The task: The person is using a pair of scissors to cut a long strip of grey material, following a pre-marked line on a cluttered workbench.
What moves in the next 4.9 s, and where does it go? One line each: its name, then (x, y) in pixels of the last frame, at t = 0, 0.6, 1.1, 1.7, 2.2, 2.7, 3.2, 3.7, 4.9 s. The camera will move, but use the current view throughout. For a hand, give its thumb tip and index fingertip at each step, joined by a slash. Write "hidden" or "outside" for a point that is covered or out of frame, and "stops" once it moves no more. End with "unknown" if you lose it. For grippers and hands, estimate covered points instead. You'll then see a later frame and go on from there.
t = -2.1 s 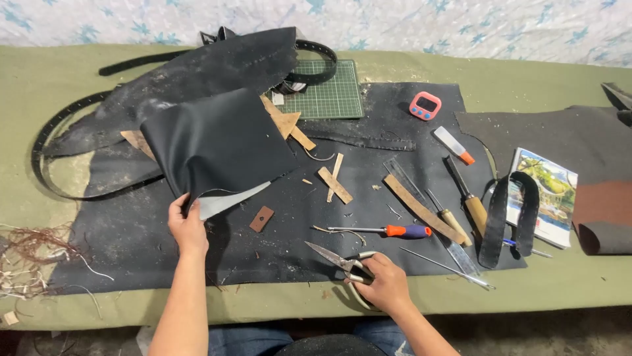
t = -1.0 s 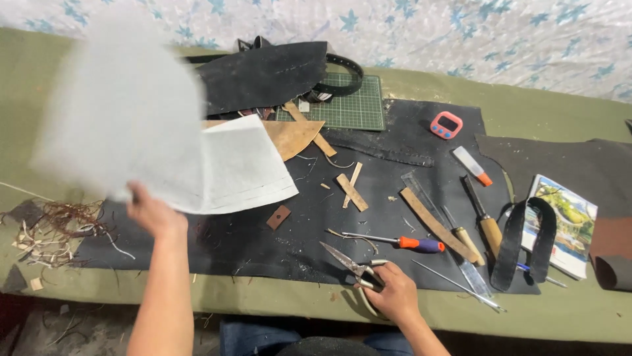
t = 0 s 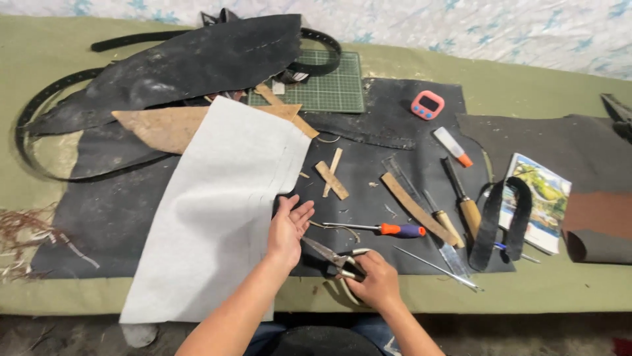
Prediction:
grey-backed black leather sheet: (225, 208) (235, 211) (258, 242) (215, 193) (215, 193) (215, 193) (214, 190) (236, 190) (238, 188)
large metal scissors: (340, 261) (342, 262) (341, 261) (341, 259) (336, 262) (337, 263) (338, 262) (355, 264) (372, 322)
left hand: (282, 198)/(297, 196) (200, 198)/(179, 186) (244, 194)/(243, 199) (135, 198)/(126, 191) (225, 285)/(219, 279) unknown
right hand: (339, 275)/(353, 264) (339, 277)/(353, 263) (338, 277)/(353, 263) (337, 276)/(354, 264) (336, 275)/(352, 263) (337, 275)/(352, 262) (337, 275)/(351, 262) (347, 274)/(362, 265) (386, 352)/(361, 335)

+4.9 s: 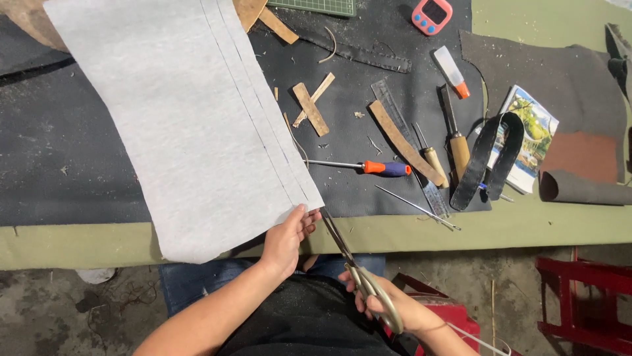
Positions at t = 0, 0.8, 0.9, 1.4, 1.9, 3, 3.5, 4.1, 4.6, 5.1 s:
large metal scissors: (354, 267) (337, 253) (336, 252) stops
left hand: (301, 206)/(311, 207) (308, 213)/(321, 216) (308, 213)/(320, 218) (307, 212)/(322, 219) (308, 213)/(318, 224) (306, 214)/(322, 219) (307, 214)/(323, 218) (308, 215)/(322, 223) (310, 216)/(320, 231) (311, 216)/(319, 233)
right hand: (369, 300)/(340, 278) (350, 277)/(322, 261) (349, 276)/(320, 260) (354, 272)/(320, 260) (362, 266)/(321, 258) (345, 260)/(334, 274) (339, 257)/(333, 276) (352, 257)/(321, 265) (349, 257)/(322, 265) (350, 258)/(333, 271)

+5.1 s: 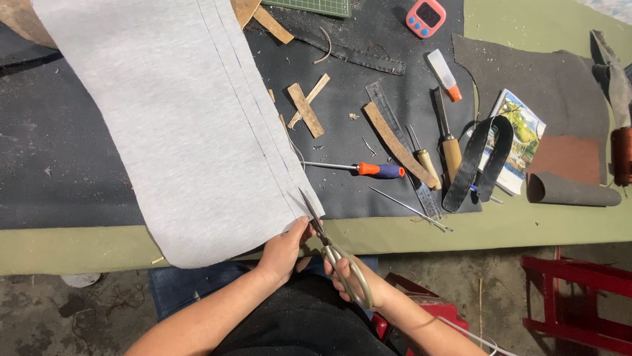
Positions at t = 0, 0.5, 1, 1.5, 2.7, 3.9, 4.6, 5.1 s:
left hand: (306, 217)/(314, 235) (306, 218)/(313, 236) (306, 219)/(315, 232) (306, 258)/(304, 238) (300, 240)/(308, 223) stops
right hand: (345, 260)/(328, 273) (336, 253)/(329, 275) (331, 252)/(329, 279) (331, 270)/(320, 265) (334, 276)/(322, 261) (333, 264)/(316, 260) (330, 252)/(326, 266) (330, 251)/(333, 267)

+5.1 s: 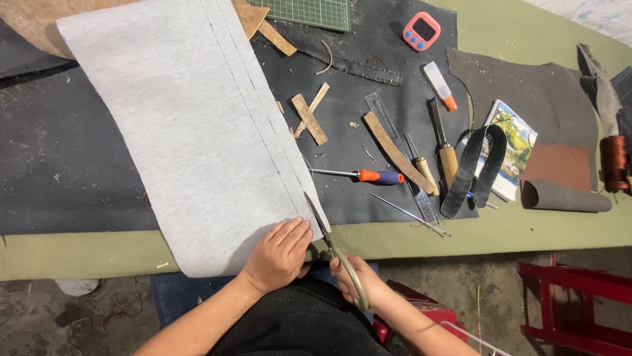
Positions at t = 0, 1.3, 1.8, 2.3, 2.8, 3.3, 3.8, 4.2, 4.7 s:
grey-backed black leather sheet: (196, 131) (202, 136) (203, 136) (202, 136) (205, 135) (205, 136) (208, 140) (211, 146) (212, 147)
large metal scissors: (331, 247) (333, 237) (332, 236) (332, 236) (331, 235) (329, 237) (326, 227) stops
left hand: (305, 245)/(311, 232) (307, 251)/(317, 238) (310, 251)/(318, 238) (311, 250)/(318, 238) (313, 248)/(312, 211) (303, 243)/(311, 211) (301, 257)/(312, 216) (307, 258)/(315, 220) (311, 256)/(318, 221)
right hand: (332, 257)/(335, 273) (344, 247)/(327, 260) (338, 242)/(332, 262) (332, 243)/(334, 263) (330, 241)/(327, 262) (329, 255)/(320, 252) (333, 248)/(322, 238) (333, 243)/(324, 246) (333, 240)/(335, 253)

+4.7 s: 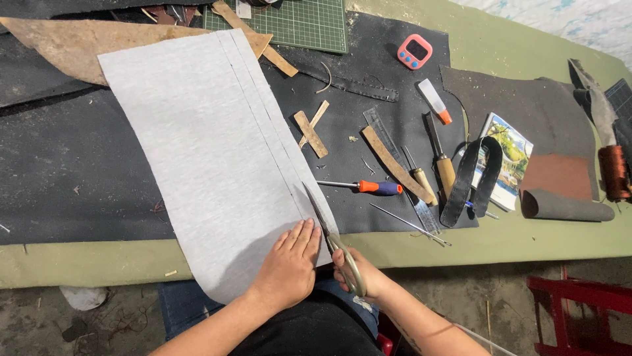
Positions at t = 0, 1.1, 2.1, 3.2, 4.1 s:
large metal scissors: (330, 237) (329, 234) (330, 235) (327, 224) (327, 219)
right hand: (334, 248)/(337, 262) (335, 245)/(326, 250) (330, 241)/(325, 253) (329, 233)/(330, 251) (328, 225)/(322, 245)

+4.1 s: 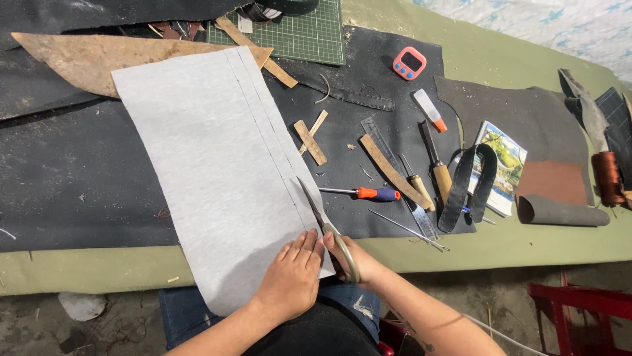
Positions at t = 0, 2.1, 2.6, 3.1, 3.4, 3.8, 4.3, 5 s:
grey-backed black leather sheet: (225, 176) (249, 174) (249, 174) (249, 174) (249, 174) (233, 178) (231, 177) (233, 183)
left hand: (317, 271)/(321, 241) (369, 349)/(381, 316) (430, 183)/(437, 159) unknown
right hand: (327, 231)/(322, 251) (327, 231)/(328, 242) (326, 233)/(327, 243) (325, 233)/(329, 241) (322, 240)/(326, 250) (329, 241)/(320, 242) (328, 239)/(320, 247) (328, 232)/(310, 236)

